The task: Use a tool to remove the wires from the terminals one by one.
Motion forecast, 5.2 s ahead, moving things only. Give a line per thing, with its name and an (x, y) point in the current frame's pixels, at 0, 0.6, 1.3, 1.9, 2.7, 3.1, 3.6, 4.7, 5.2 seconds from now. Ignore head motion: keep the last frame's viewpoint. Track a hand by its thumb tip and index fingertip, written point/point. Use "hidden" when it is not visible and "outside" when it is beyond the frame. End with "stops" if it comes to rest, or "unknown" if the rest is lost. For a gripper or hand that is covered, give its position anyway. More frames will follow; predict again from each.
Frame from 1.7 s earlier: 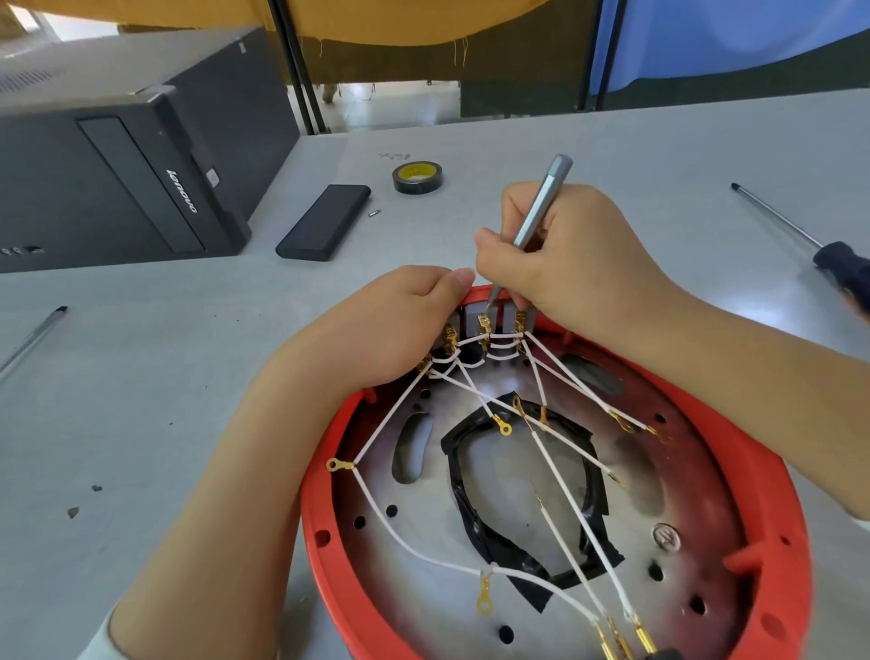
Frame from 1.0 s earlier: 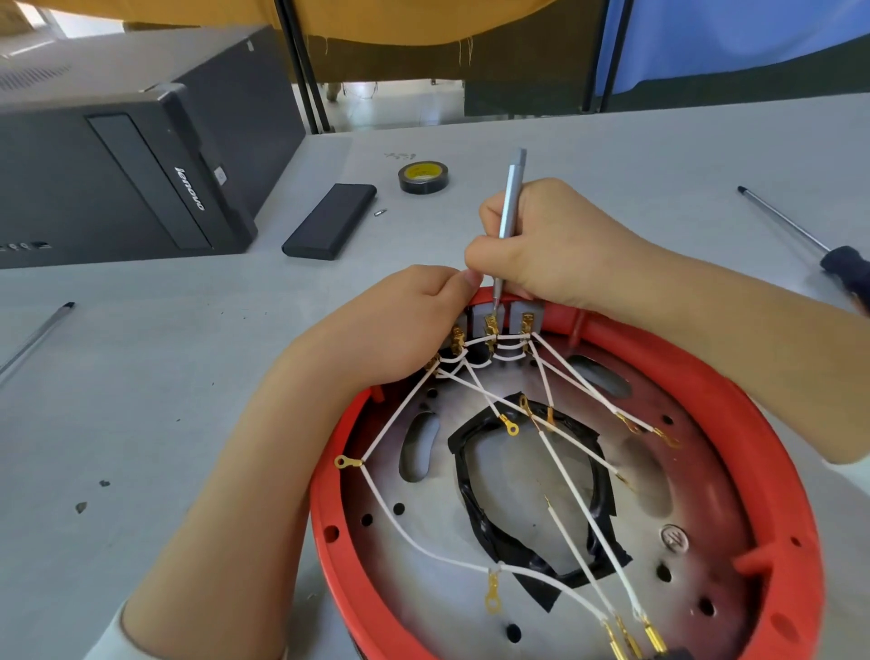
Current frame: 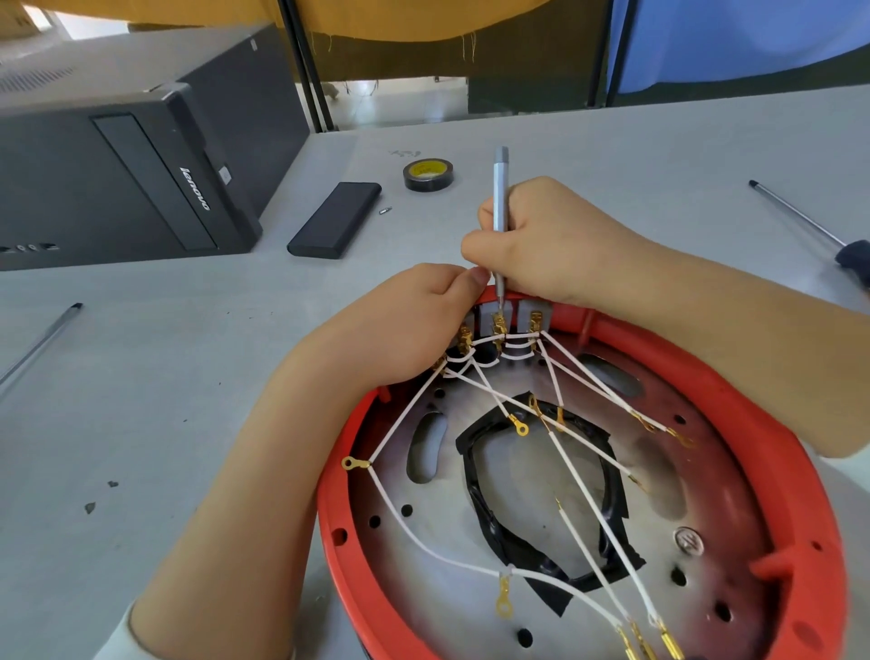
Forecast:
silver precision screwdriver: (500, 229) (504, 236) (509, 231) (503, 227) (583, 252) (579, 256) (550, 230) (563, 239) (553, 236)
right hand: (465, 238)/(511, 251) (452, 230)/(502, 259) (457, 228)/(506, 255) (467, 235)/(512, 252) (515, 265)/(564, 274) (513, 266)/(560, 273) (496, 249)/(536, 276) (505, 227)/(564, 251) (502, 224)/(557, 246)

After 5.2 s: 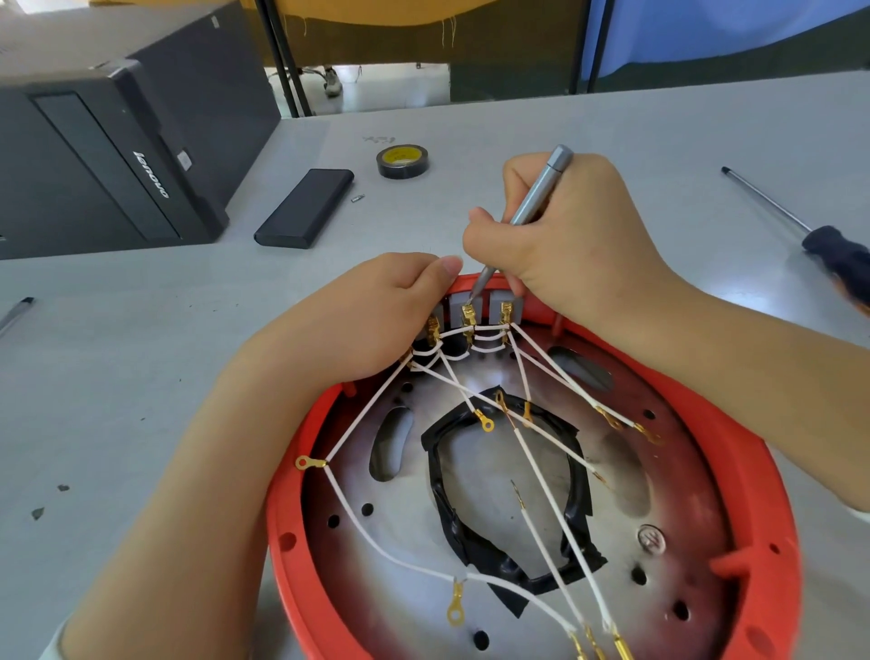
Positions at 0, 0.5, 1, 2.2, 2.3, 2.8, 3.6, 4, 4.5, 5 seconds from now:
silver precision screwdriver: (518, 222) (523, 223) (503, 216) (518, 217) (517, 218) (491, 220) (495, 215) (486, 219) (486, 229) (479, 226)
right hand: (467, 210)/(521, 232) (475, 209)/(532, 235) (464, 223)/(508, 223) (478, 213)/(515, 236) (479, 214)/(519, 237) (457, 222)/(496, 224) (460, 214)/(507, 219) (455, 214)/(501, 216) (445, 219)/(492, 241) (424, 188)/(474, 246)

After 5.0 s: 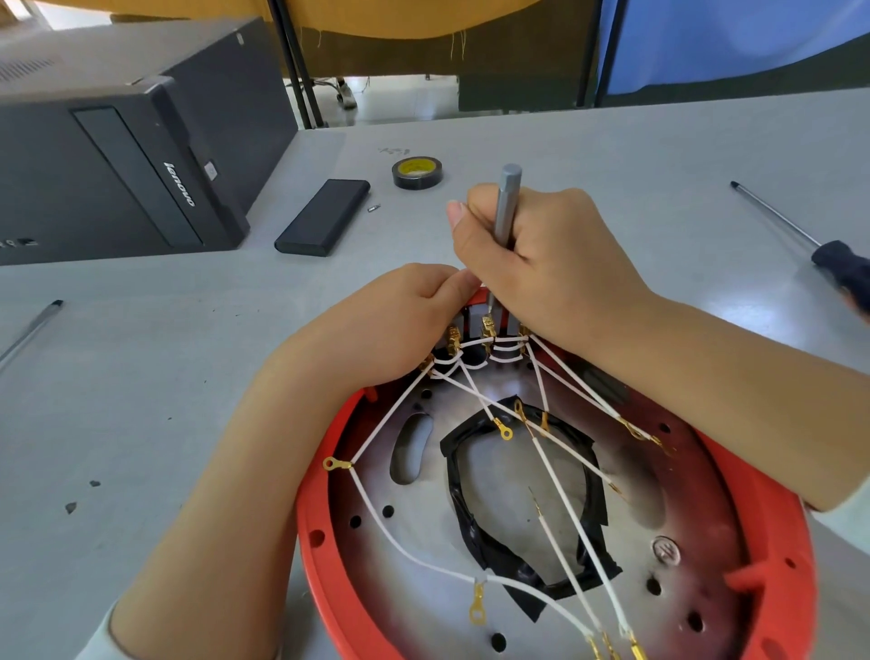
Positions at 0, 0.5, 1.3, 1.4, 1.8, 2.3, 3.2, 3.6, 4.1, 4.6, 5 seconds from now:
silver precision screwdriver: (502, 238) (497, 227) (498, 245) (493, 245) (495, 229) (499, 248) (496, 227) (520, 225) (512, 261) (510, 234) (484, 230)
left hand: (480, 257)/(461, 304) (478, 255)/(465, 307) (471, 263)/(449, 321) (472, 261)/(448, 321) (475, 257)/(464, 309) (471, 260)/(448, 317) (478, 253)/(464, 299) (481, 254)/(460, 305) (475, 261)/(453, 311) (480, 257)/(461, 304) (476, 257)/(458, 304)
right hand: (449, 202)/(496, 257) (461, 214)/(505, 250) (441, 215)/(491, 271) (439, 216)/(485, 270) (457, 211)/(502, 251) (446, 213)/(494, 264) (462, 217)/(506, 245) (473, 197)/(519, 254) (450, 232)/(507, 276) (455, 216)/(500, 264) (451, 223)/(491, 247)

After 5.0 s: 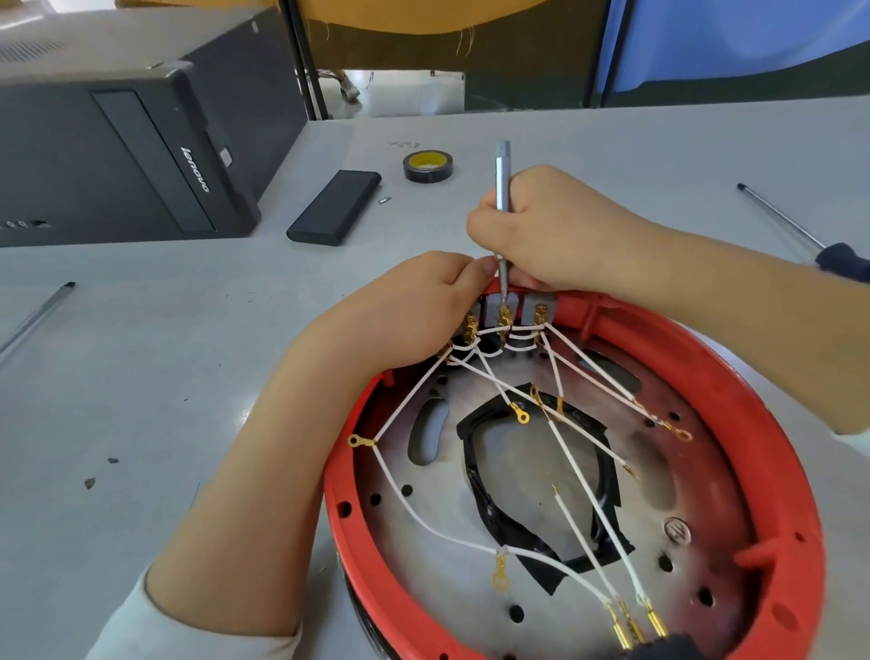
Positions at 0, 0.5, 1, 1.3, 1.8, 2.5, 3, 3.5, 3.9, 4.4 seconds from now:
silver precision screwdriver: (503, 220) (539, 243) (507, 216) (529, 224) (515, 219) (518, 239) (507, 218) (559, 201) (611, 243) (613, 258)
round red cooker base with white wires: (567, 487) (565, 488) (565, 487) (567, 489) (568, 488) (566, 490) (569, 487) (563, 492) (553, 494) (551, 496)
left hand: (494, 247)/(472, 294) (494, 248)/(468, 308) (493, 246)/(474, 294) (493, 246)/(472, 297) (491, 246)/(467, 302) (487, 250)/(462, 309) (491, 246)/(470, 297) (498, 247)/(471, 298) (497, 246)/(472, 299) (500, 248)/(487, 295)
right hand: (470, 213)/(510, 237) (478, 220)/(535, 261) (475, 215)/(512, 240) (482, 199)/(523, 254) (468, 199)/(512, 249) (467, 210)/(510, 258) (462, 202)/(503, 249) (495, 175)/(525, 212) (531, 238)/(579, 259) (526, 259)/(593, 272)

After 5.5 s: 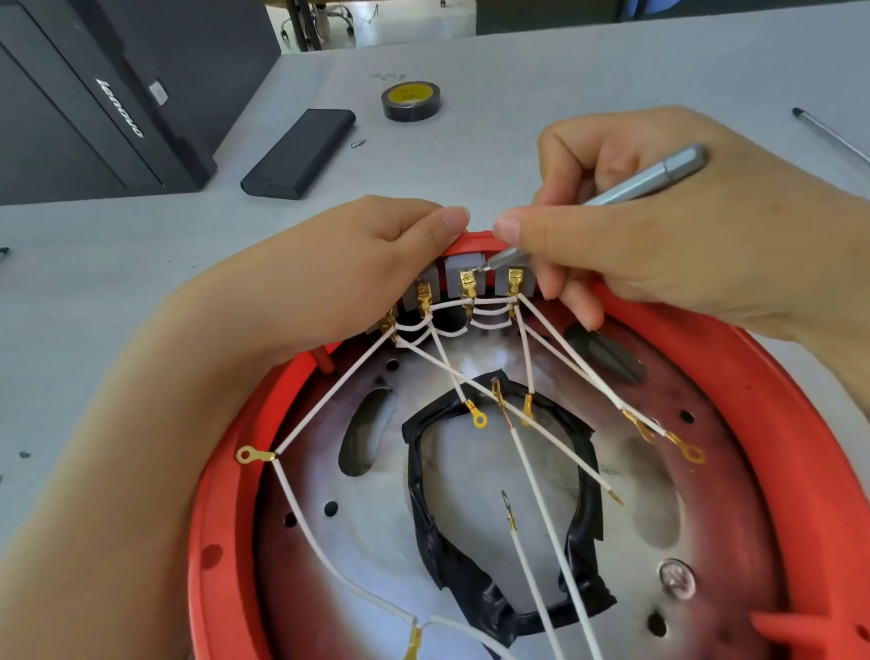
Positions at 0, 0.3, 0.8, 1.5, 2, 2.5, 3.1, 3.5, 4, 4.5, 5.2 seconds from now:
silver precision screwdriver: (594, 208) (578, 194) (568, 182) (549, 163) (528, 167) (512, 159) (535, 161) (515, 156) (512, 161) (513, 159) (515, 153)
right hand: (485, 221)/(551, 228) (484, 204)/(541, 224) (476, 201)/(529, 218) (480, 138)/(512, 208) (442, 172)/(492, 205) (454, 155)/(506, 202) (451, 163)/(500, 200) (447, 155)/(503, 201) (433, 157)/(486, 206) (431, 163)/(484, 200) (443, 132)/(496, 181)

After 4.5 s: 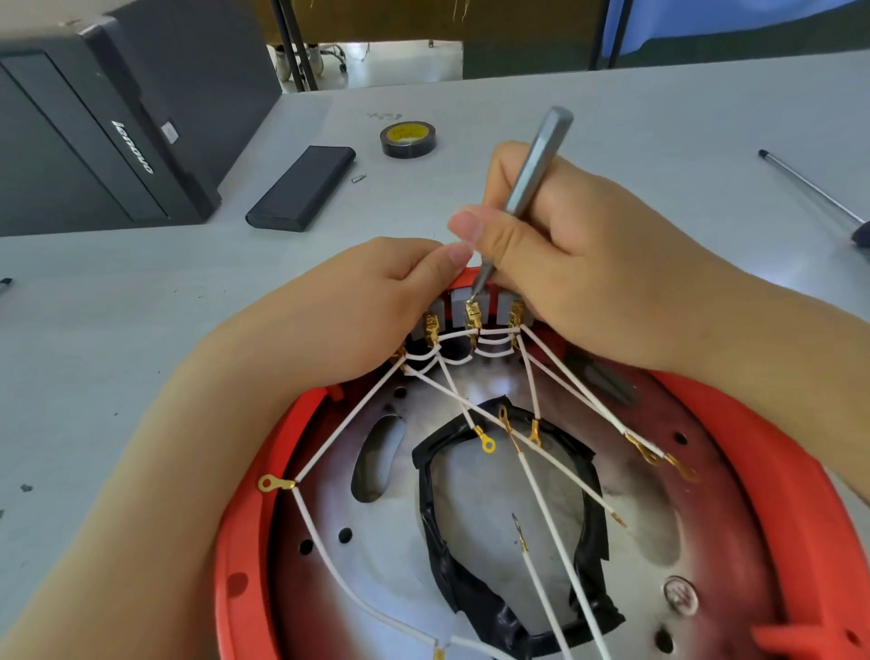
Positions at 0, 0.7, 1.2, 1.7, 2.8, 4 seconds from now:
silver precision screwdriver: (517, 204) (517, 197) (568, 161) (550, 210) (524, 198) (507, 195)
left hand: (472, 224)/(454, 288) (470, 233)/(458, 285) (464, 228)/(445, 290) (456, 215)/(445, 281) (468, 233)/(470, 284) (462, 230)/(469, 284)
right hand: (442, 207)/(490, 240) (451, 178)/(500, 222) (497, 134)/(534, 198) (484, 196)/(527, 244) (463, 185)/(502, 235) (451, 162)/(483, 220)

